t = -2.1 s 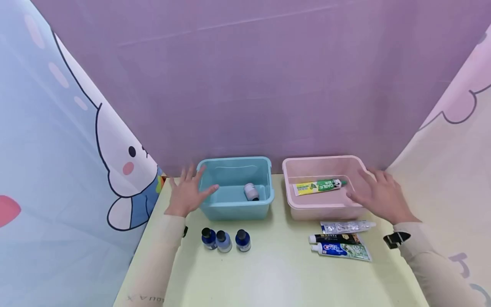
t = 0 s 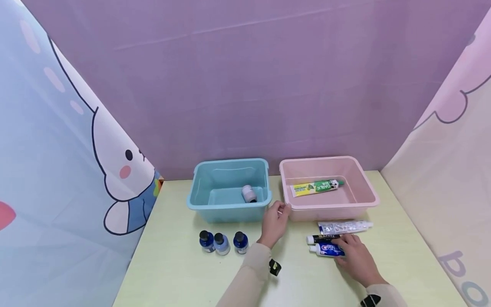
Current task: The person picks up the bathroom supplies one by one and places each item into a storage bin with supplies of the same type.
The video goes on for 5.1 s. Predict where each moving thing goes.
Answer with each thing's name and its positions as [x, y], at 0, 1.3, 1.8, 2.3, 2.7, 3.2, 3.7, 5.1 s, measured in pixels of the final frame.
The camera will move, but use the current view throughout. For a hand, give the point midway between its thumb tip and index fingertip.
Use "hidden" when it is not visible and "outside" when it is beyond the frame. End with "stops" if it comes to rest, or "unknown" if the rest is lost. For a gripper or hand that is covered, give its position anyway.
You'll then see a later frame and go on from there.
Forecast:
blue Crest toothpaste tube: [338, 251] [338, 252] [340, 254] [344, 252] [344, 249] [347, 243] [350, 233] [351, 202]
right hand: [333, 251] [334, 252] [336, 254] [338, 252] [339, 249] [341, 243] [344, 232] [346, 203]

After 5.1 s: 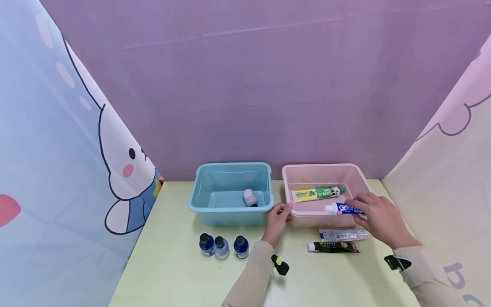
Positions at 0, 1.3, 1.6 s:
blue Crest toothpaste tube: [354, 210] [343, 190] [341, 187]
right hand: [348, 210] [337, 190] [335, 189]

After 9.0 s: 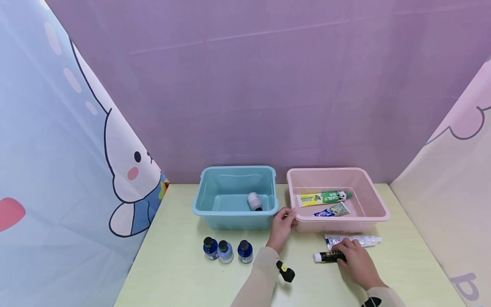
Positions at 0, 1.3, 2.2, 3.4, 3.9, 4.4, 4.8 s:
black toothpaste tube: [339, 256] [339, 258] [342, 255] [346, 240] [347, 232] [349, 225] [349, 219]
right hand: [335, 256] [335, 259] [338, 255] [344, 240] [343, 232] [344, 225] [345, 220]

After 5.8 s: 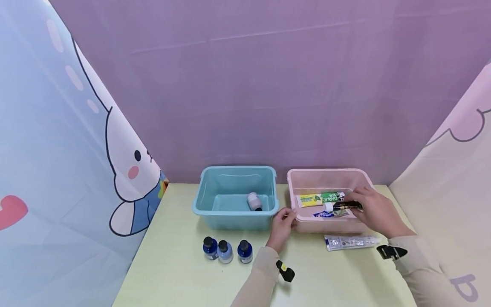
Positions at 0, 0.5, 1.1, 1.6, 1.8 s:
black toothpaste tube: [351, 205] [347, 200] [340, 195] [336, 194] [333, 193]
right hand: [347, 206] [343, 201] [336, 197] [333, 196] [331, 195]

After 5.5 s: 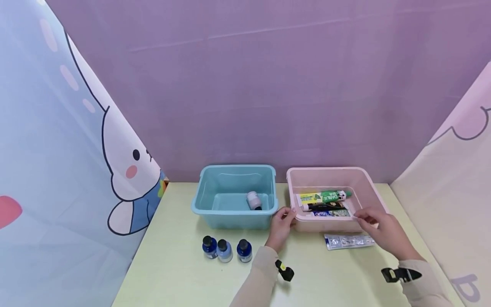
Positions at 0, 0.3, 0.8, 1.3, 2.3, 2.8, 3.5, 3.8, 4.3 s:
silver toothpaste tube: [352, 241] [352, 241] [352, 241] [352, 242] [353, 245] [353, 249] stops
right hand: [355, 219] [358, 234] [357, 243] [355, 247] [352, 247] [352, 249] [350, 251] stops

